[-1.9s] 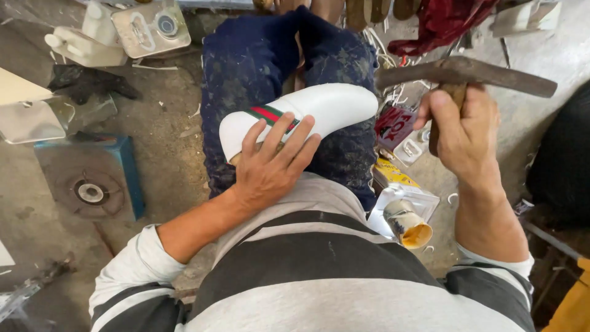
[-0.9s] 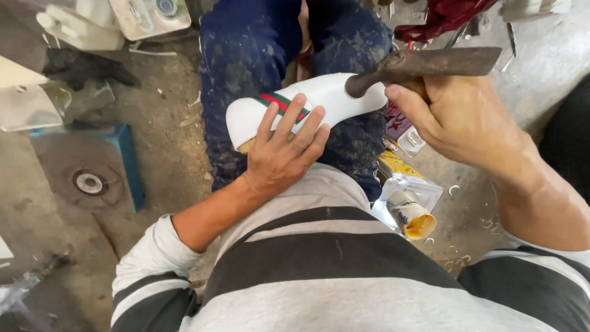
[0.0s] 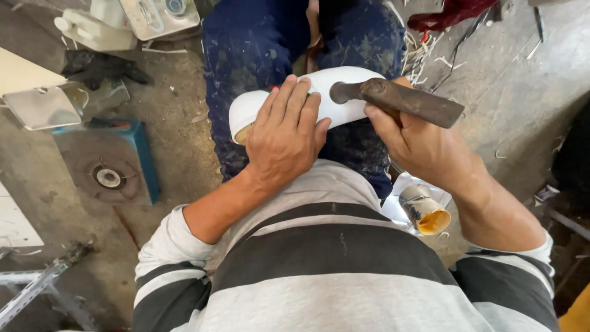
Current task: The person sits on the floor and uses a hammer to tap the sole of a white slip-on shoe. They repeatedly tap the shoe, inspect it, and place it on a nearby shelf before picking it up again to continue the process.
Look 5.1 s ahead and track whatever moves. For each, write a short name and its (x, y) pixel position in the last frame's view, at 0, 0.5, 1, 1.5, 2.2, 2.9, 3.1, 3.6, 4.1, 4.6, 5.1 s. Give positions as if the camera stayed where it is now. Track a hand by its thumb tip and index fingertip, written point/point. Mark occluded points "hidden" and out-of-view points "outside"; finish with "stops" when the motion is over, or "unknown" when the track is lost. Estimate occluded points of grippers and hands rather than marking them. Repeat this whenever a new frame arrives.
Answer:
white slip-on shoe with red and green stripe: (312, 98) (319, 95) (323, 106) (322, 104) (318, 97) (316, 108) (302, 91) (321, 95) (316, 101) (308, 103) (308, 103)
rusty cobbler's hammer with wooden handle: (389, 98) (391, 144) (428, 134) (421, 88) (384, 153) (419, 166) (426, 149) (403, 139) (446, 145) (437, 120) (403, 107)
left hand: (329, 121)/(316, 95) (318, 97)/(315, 91) (318, 98)/(312, 98) (319, 103)/(316, 92) (308, 78)/(300, 87) (303, 67)/(301, 62) (266, 38)/(258, 20) (300, 86)/(315, 58) (292, 101)/(316, 71) (304, 101)/(316, 76) (331, 124)/(305, 79)
right hand: (370, 115)/(376, 94) (373, 147)/(379, 134) (406, 135)/(399, 128) (402, 99)/(402, 101) (365, 152)/(371, 145) (398, 162)/(401, 157) (409, 151)/(403, 143) (385, 141)/(392, 120) (425, 141)/(432, 131) (415, 114)/(424, 109) (383, 115)/(395, 105)

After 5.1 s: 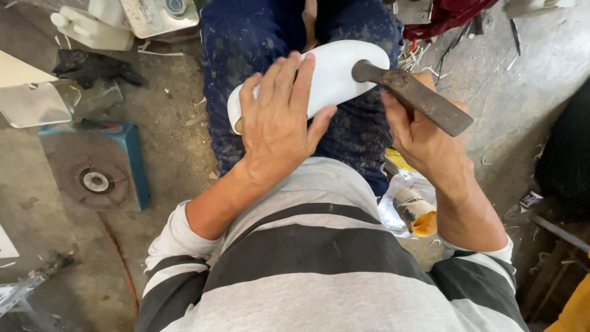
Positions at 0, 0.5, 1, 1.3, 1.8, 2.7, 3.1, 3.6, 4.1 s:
white slip-on shoe with red and green stripe: (312, 83) (313, 87) (314, 83) (317, 80) (304, 76) (326, 87) (318, 70) (313, 58) (311, 58)
rusty cobbler's hammer with wooden handle: (404, 89) (405, 53) (386, 100) (379, 141) (373, 146) (438, 124) (438, 133) (416, 76) (395, 92)
left hand: (334, 105)/(309, 59) (335, 109)/(308, 71) (315, 94)/(305, 64) (306, 72)/(303, 59) (287, 23)/(275, 46) (347, 109)/(320, 73) (320, 111)/(308, 30) (330, 92)/(304, 28) (330, 90)/(303, 26)
right hand: (385, 95)/(395, 87) (385, 73)/(402, 65) (370, 110)/(375, 95) (362, 138)/(367, 133) (361, 146)/(363, 134) (419, 124)/(410, 120) (421, 133)/(425, 126) (398, 83)/(394, 92) (378, 96)/(377, 88)

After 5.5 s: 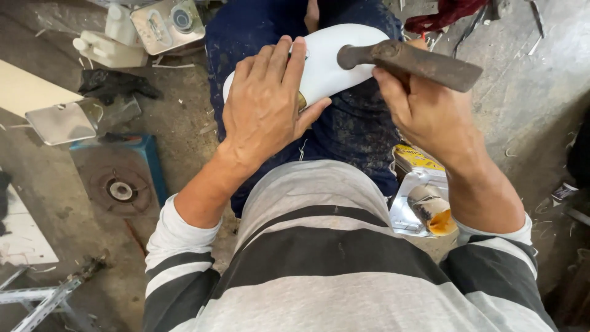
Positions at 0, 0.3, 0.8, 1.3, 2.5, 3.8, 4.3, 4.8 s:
white slip-on shoe with red and green stripe: (308, 70) (307, 72) (311, 76) (304, 68) (309, 65) (283, 37) (293, 47) (293, 51)
rusty cobbler's hammer with wooden handle: (396, 59) (389, 45) (383, 16) (395, 91) (442, 97) outside stops
left hand: (329, 98)/(300, 42) (329, 98)/(299, 46) (333, 99)/(302, 56) (325, 100)/(294, 44) (330, 97)/(300, 41) (245, 21)/(296, 5) (262, 33)/(307, 16) (265, 36)/(308, 26)
right hand: (378, 73)/(395, 64) (374, 54)/(381, 36) (363, 40)/(397, 50) (379, 102)/(382, 97) (422, 92)/(426, 84) (345, 73)/(345, 44) (304, 79)/(305, 57) (300, 93)/(305, 63)

